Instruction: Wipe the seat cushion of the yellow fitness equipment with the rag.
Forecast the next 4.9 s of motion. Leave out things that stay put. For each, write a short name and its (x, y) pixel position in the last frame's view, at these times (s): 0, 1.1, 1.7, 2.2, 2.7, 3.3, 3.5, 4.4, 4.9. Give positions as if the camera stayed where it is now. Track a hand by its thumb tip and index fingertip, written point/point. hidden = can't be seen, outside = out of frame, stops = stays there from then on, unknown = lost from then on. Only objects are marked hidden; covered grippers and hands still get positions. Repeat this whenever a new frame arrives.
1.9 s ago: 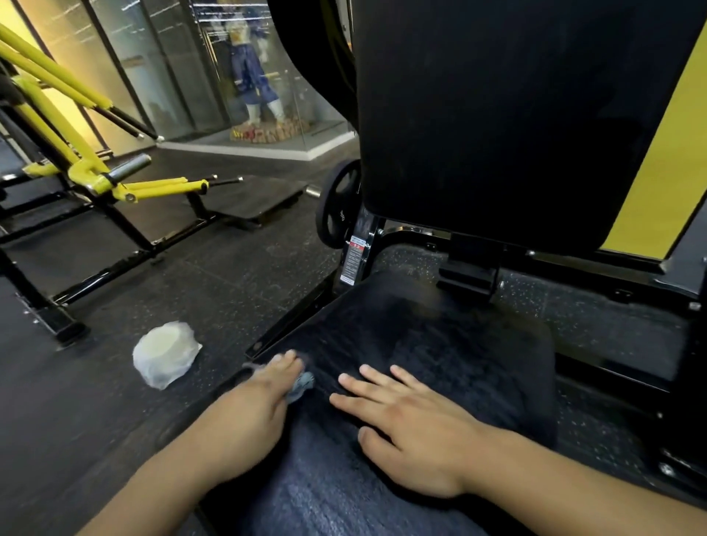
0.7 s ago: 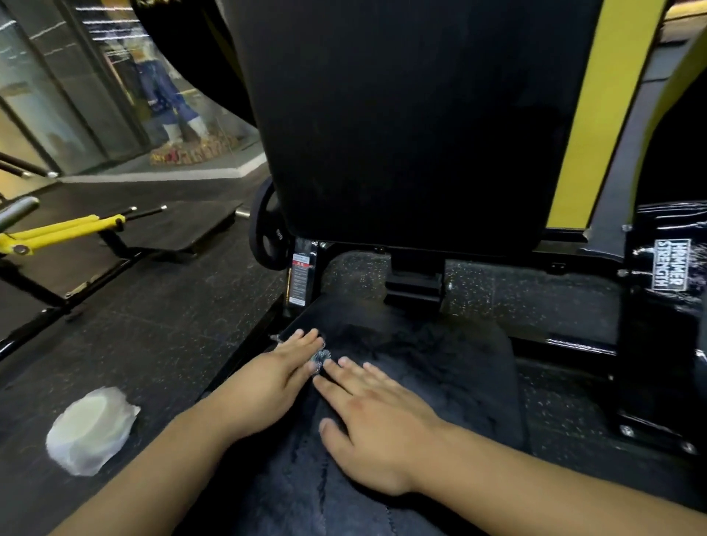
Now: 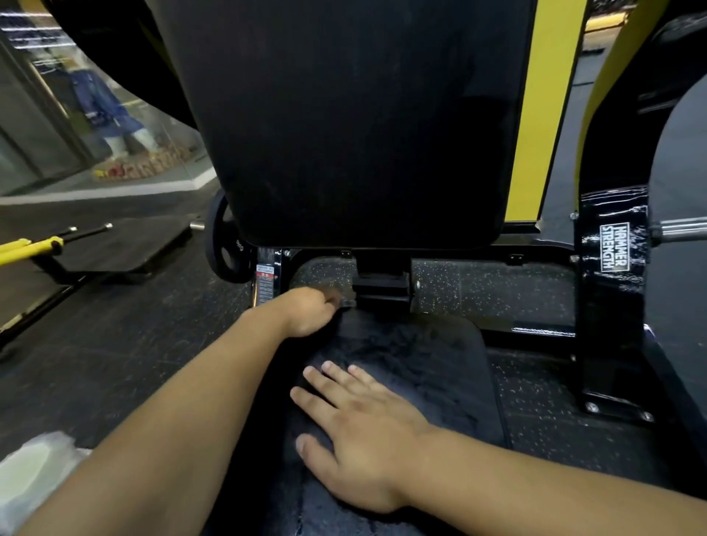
teal cleaning rag: (342, 302) (297, 304) (275, 314) (258, 337) (235, 365) (199, 412) (211, 398) (190, 422) (178, 436)
left hand: (331, 300)/(331, 303) (276, 311)/(302, 302) (259, 328)/(285, 315) (239, 348)/(271, 333) (212, 376)/(241, 349) (176, 421)/(208, 389) (186, 407)/(221, 379) (194, 418)/(203, 390) (168, 439)/(187, 413)

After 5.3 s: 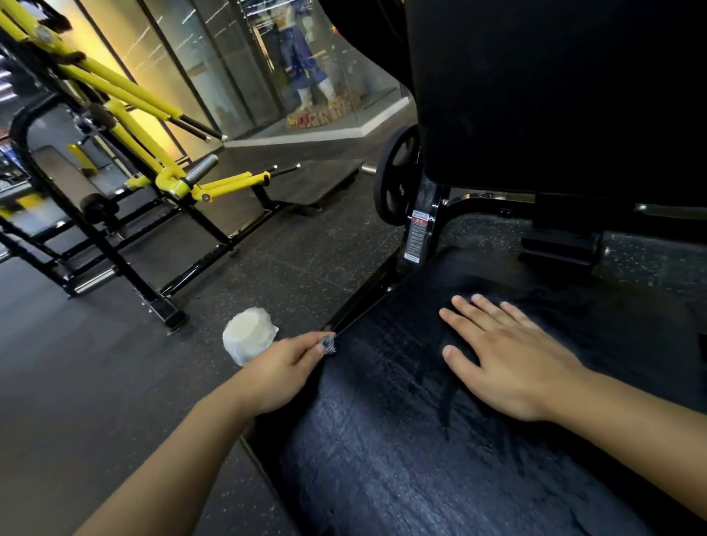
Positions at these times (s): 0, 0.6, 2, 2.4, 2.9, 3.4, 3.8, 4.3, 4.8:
teal cleaning rag: (328, 345) (332, 339) (274, 386) (280, 377) (251, 435) (298, 517) (265, 473) (263, 479) outside
left hand: (322, 346)/(335, 337) (328, 338)/(338, 329) (268, 386)/(276, 402) (271, 378)/(278, 398) (257, 439)/(233, 417) (297, 515)/(262, 486) (268, 475)/(240, 458) (262, 486)/(238, 464) outside
right hand: (446, 340)/(444, 299) (444, 342)/(443, 301) (413, 365)/(399, 330) (413, 364)/(400, 330) (413, 365)/(400, 330) (412, 364)/(400, 329) (414, 365)/(401, 330) (389, 415)/(368, 373) (374, 458)/(349, 409)

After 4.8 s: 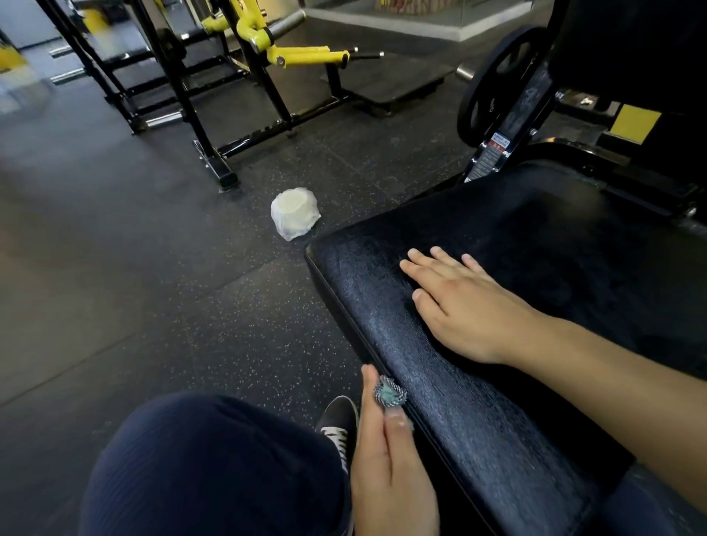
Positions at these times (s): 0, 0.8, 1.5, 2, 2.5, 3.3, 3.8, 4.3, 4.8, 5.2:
teal cleaning rag: (389, 393) (411, 426) outside outside outside (413, 461) (481, 224) (516, 191) (542, 217) (561, 201)
left hand: (389, 403)/(374, 360) (417, 445)/(402, 386) (492, 522)/(400, 442) unknown
right hand: (417, 288)/(404, 255) (417, 288)/(403, 254) (413, 292)/(403, 259) (414, 291)/(404, 258) (418, 295)/(406, 261) (418, 309)/(408, 320) (485, 227)/(464, 222) (572, 185)/(547, 171) (591, 163)/(575, 179) (655, 141)/(638, 140)

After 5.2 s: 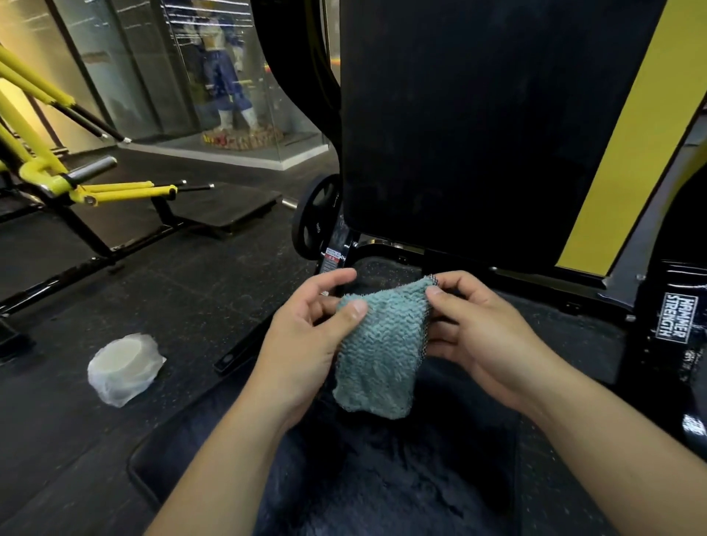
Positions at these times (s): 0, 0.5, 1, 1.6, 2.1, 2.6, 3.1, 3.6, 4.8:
teal cleaning rag: (382, 349) (407, 374) (465, 404) (477, 293) (477, 315) (490, 323) (513, 344) (517, 359) (517, 366)
left hand: (363, 305)/(357, 276) (394, 369)/(397, 336) (472, 354)/(477, 357) (464, 404)/(468, 388) (469, 445)/(467, 440) (471, 378)/(471, 346) (470, 377)/(472, 345) (469, 376)/(471, 346) (466, 390)/(461, 355)
right hand: (424, 292)/(415, 292) (423, 338)/(409, 326) (473, 393)/(488, 380) (473, 303)/(476, 298) (479, 317)/(483, 307) (496, 329)/(486, 329) (516, 354)/(521, 330) (519, 369)/(518, 351) (514, 361)/(506, 350)

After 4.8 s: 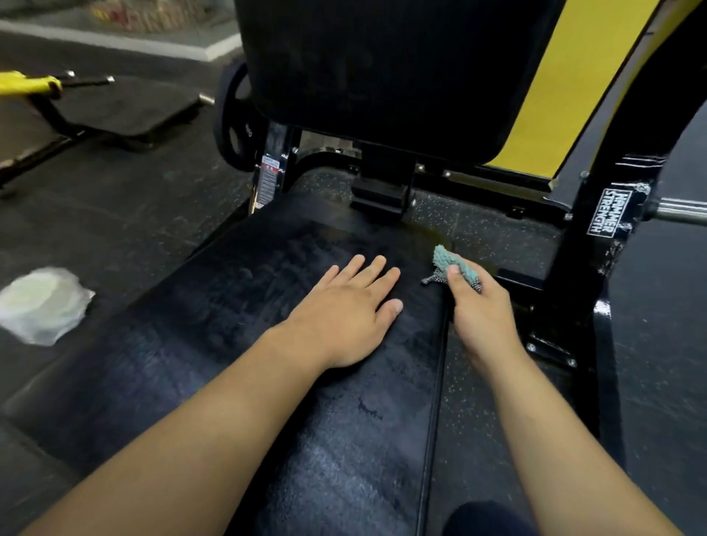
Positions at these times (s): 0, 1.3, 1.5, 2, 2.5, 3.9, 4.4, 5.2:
teal cleaning rag: (453, 269) (440, 469) (444, 384) (435, 481) (439, 425) (428, 518) outside outside
left hand: (398, 297)/(396, 262) (396, 348)/(402, 300) (392, 351)/(401, 304) (391, 349)/(402, 305) (389, 354)/(398, 308) (363, 417)/(380, 355) stops
right hand: (450, 263)/(444, 254) (445, 472)/(418, 469) (448, 380)/(428, 371) (445, 488)/(414, 481) (448, 424)/(427, 411) (439, 511)/(412, 492) outside outside

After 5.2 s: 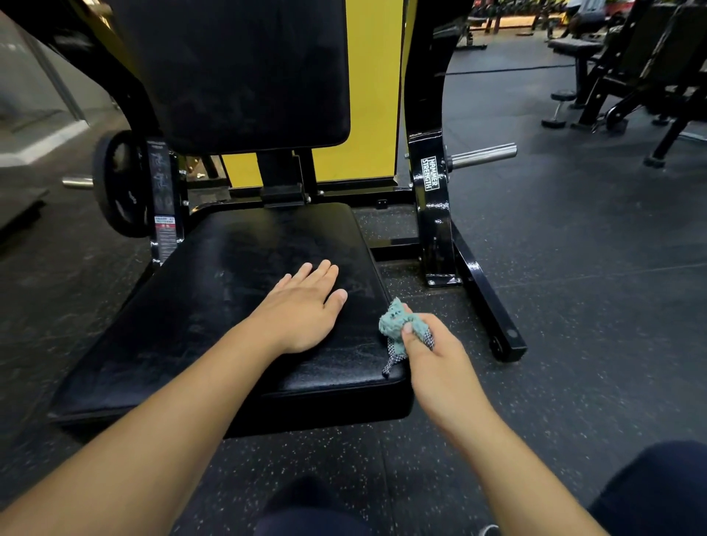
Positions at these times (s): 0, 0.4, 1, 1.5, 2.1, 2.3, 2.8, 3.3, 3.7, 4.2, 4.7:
teal cleaning rag: (401, 330) (389, 346) (318, 290) (289, 276) (229, 363) (198, 330) (213, 334) (219, 416) (189, 397) (200, 399) (129, 399)
left hand: (341, 289)/(334, 263) (341, 291)/(335, 263) (301, 293)/(308, 258) (319, 285)/(289, 269) (225, 353)/(240, 363) (222, 351)/(224, 334) (220, 354)/(181, 342) (238, 433)/(187, 417) (185, 391)/(140, 388) (187, 386)/(119, 429) (94, 418)/(38, 436)
right hand: (406, 324)/(389, 314) (393, 346)/(385, 307) (313, 303)/(308, 292) (271, 274)/(273, 274) (302, 303)/(287, 298) (295, 329)/(272, 324) (258, 330)/(231, 325) (254, 331)/(228, 332) (253, 333)/(226, 334) (252, 337)/(222, 335) (250, 336)/(220, 335)

